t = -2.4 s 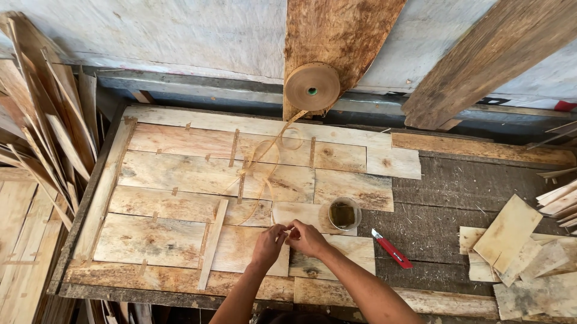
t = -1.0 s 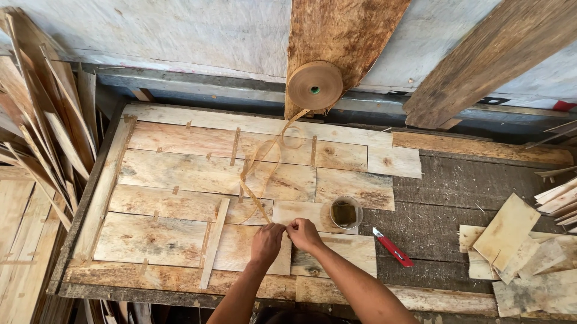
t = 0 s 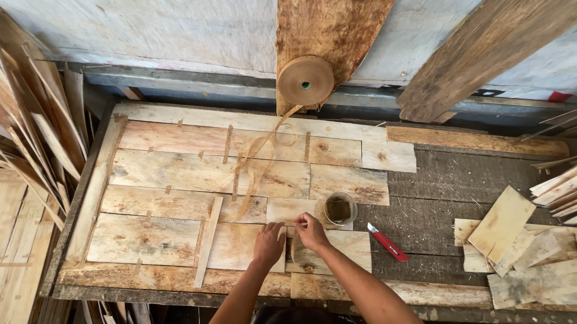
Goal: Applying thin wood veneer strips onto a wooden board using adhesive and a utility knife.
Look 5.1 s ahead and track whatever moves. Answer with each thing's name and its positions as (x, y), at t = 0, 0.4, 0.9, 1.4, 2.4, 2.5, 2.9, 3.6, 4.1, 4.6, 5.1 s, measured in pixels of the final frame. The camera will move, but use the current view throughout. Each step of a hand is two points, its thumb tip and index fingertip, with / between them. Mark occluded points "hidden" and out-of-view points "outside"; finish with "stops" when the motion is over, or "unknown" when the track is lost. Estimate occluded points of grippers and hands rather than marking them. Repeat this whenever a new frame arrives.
strip of brown paper tape: (290, 224) (314, 261) (314, 259) (317, 259) (320, 265) (321, 266) (323, 265) (326, 263) (320, 229) (344, 223) (350, 222)
clear plastic cup with sponge: (340, 209) (340, 209) (340, 209) (340, 209) (340, 209) (340, 209) (340, 209) (340, 209) (340, 209) (340, 209) (364, 212)
left hand: (285, 234)/(284, 222) (279, 239)/(278, 218) (278, 239)/(278, 217) (278, 238)/(277, 216) (271, 240)/(276, 216) (271, 240)/(276, 216) (273, 238)/(277, 216) (278, 237)/(278, 217) (323, 231)/(321, 236) (341, 227)/(340, 233) (351, 223)/(346, 232)
right hand: (296, 223)/(297, 222) (298, 218)/(301, 218) (300, 216)/(301, 214) (300, 217)/(301, 215) (321, 228)/(322, 227) (322, 228)/(325, 226) (325, 227)/(328, 224) (323, 223)/(326, 222) (323, 218)/(328, 208) (352, 213)/(364, 201) (358, 215)/(378, 203)

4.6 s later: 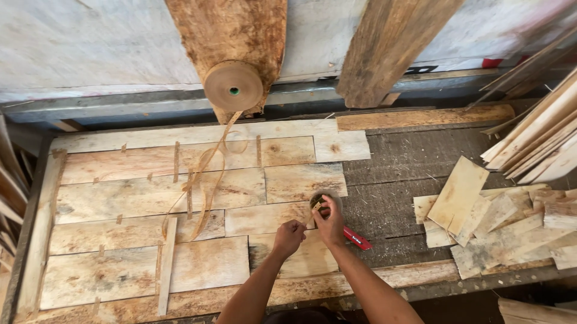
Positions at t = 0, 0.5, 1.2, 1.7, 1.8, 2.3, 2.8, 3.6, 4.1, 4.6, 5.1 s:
strip of brown paper tape: (307, 221) (314, 218) (298, 248) (290, 244) (288, 236) (272, 223) (270, 215) (272, 214) (276, 199) stops
left hand: (304, 225)/(305, 231) (314, 220)/(312, 229) (312, 222)/(311, 229) (305, 223)/(305, 228) (297, 223)/(297, 228) (275, 213)/(277, 216) (272, 206)/(276, 209) (273, 207)/(276, 208) (276, 206)/(274, 209) (273, 200)/(270, 200) (271, 201)/(269, 202)
right hand: (312, 210)/(322, 196) (321, 210)/(339, 195) (316, 210)/(336, 201) (325, 199)/(341, 197) (329, 196)/(343, 192) (284, 189)/(286, 185) (275, 182)/(278, 183) (276, 182)/(279, 184) (279, 178)/(282, 177) (280, 177)/(283, 176) (276, 176)/(278, 174)

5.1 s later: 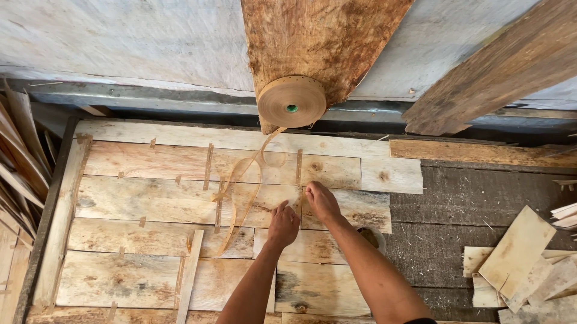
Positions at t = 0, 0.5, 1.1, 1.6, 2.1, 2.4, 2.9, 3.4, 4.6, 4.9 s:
strip of brown paper tape: (299, 212) (302, 212) (301, 211) (301, 216) (301, 217) (301, 216) (302, 216) (302, 216) (276, 241) (301, 204)
left hand: (296, 216)/(293, 216) (297, 216)/(293, 216) (297, 217)/(295, 219) (301, 214)/(298, 216) (300, 215)/(298, 216) (300, 215)/(297, 216) (299, 214)/(298, 216) (299, 213)/(297, 214) (309, 214)/(306, 210) (307, 222)/(304, 220)
right hand: (306, 192)/(309, 190) (306, 197)/(308, 194) (306, 189)/(310, 190) (302, 184)/(304, 185) (301, 184)/(304, 184) (300, 184)/(304, 184) (301, 184)/(308, 181) (300, 186)/(308, 181) (300, 191)/(311, 181) (297, 192)/(307, 176)

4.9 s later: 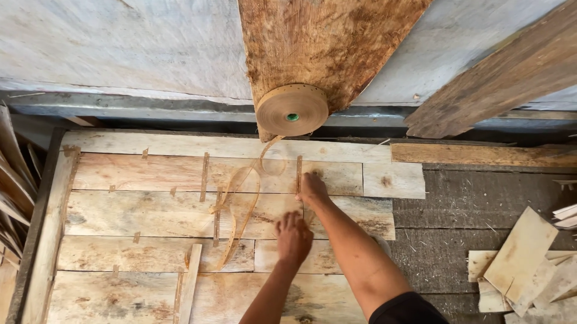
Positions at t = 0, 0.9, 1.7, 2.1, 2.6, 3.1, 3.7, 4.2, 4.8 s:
strip of brown paper tape: (300, 212) (303, 218) (297, 217) (287, 226) (296, 234) (297, 237) (291, 246) (297, 271) (321, 284)
left hand: (307, 230)/(304, 228) (295, 231)/(292, 228) (291, 229)/(291, 227) (289, 233)/(286, 233) (295, 249)/(292, 238) (295, 250)/(294, 249) (292, 253)/(291, 251) (297, 267)/(297, 267) (323, 271)/(321, 273)
right hand: (296, 199)/(306, 182) (299, 196)/(307, 190) (304, 191)/(306, 189) (318, 231)/(315, 228) (312, 240)/(306, 231) (310, 237)/(313, 236) (313, 269)/(315, 269) (321, 292)/(317, 268) (333, 278)/(330, 270)

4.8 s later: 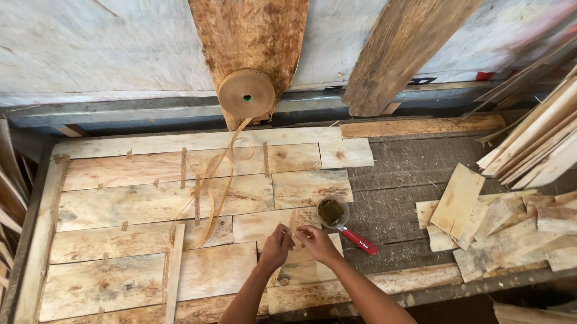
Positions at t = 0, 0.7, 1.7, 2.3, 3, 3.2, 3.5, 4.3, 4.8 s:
strip of brown paper tape: (288, 241) (321, 218) (324, 211) (325, 212) (321, 221) (319, 228) (321, 231) (309, 239) (309, 237)
left hand: (288, 230)/(288, 233) (316, 230)/(314, 236) (322, 219)/(320, 234) (324, 217)/(322, 233) (322, 228)/(318, 242) (320, 234)/(316, 249) (319, 239)/(315, 254) (303, 253)/(299, 266) (303, 251)/(300, 266)
right hand: (296, 233)/(296, 231) (329, 208)/(330, 211) (319, 214)/(339, 203) (321, 215)/(341, 205) (323, 211)/(340, 207) (325, 211)/(340, 209) (329, 210)/(343, 209) (344, 196)/(351, 195) (331, 215)/(333, 213)

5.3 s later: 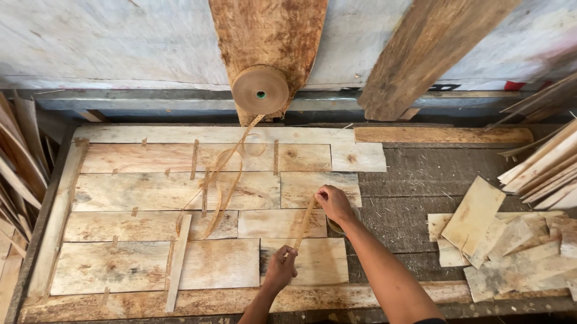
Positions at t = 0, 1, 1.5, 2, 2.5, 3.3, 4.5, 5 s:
strip of brown paper tape: (303, 229) (285, 215) (284, 215) (282, 214) (283, 214) (283, 214) (282, 205) (283, 210)
left hand: (295, 249)/(296, 257) (289, 236)/(289, 245) (286, 230)/(287, 241) (282, 226)/(285, 234) (282, 224)/(285, 232) (282, 225)/(285, 233) (272, 204)/(274, 184) (271, 208)/(274, 185)
right hand: (316, 195)/(318, 195) (283, 185)/(286, 184) (283, 177)/(286, 178) (281, 175)/(284, 176) (281, 175)/(285, 174) (280, 174)/(285, 168) (290, 176)/(287, 170) (283, 171)/(292, 178)

